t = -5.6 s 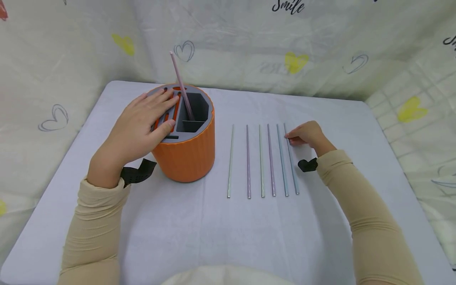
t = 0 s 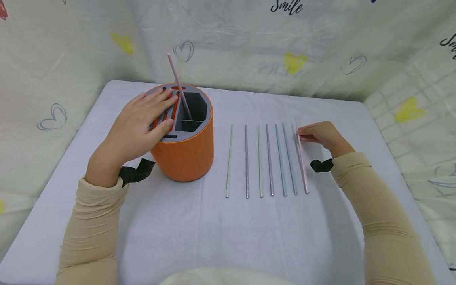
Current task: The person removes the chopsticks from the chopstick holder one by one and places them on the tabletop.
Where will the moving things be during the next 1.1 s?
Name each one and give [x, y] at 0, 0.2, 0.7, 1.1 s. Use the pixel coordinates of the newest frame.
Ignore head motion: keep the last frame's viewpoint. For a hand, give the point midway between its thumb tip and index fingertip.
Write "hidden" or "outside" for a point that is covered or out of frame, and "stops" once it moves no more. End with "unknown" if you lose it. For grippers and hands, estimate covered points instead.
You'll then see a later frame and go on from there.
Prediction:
right hand: [304, 130] [301, 132] [296, 118] unknown

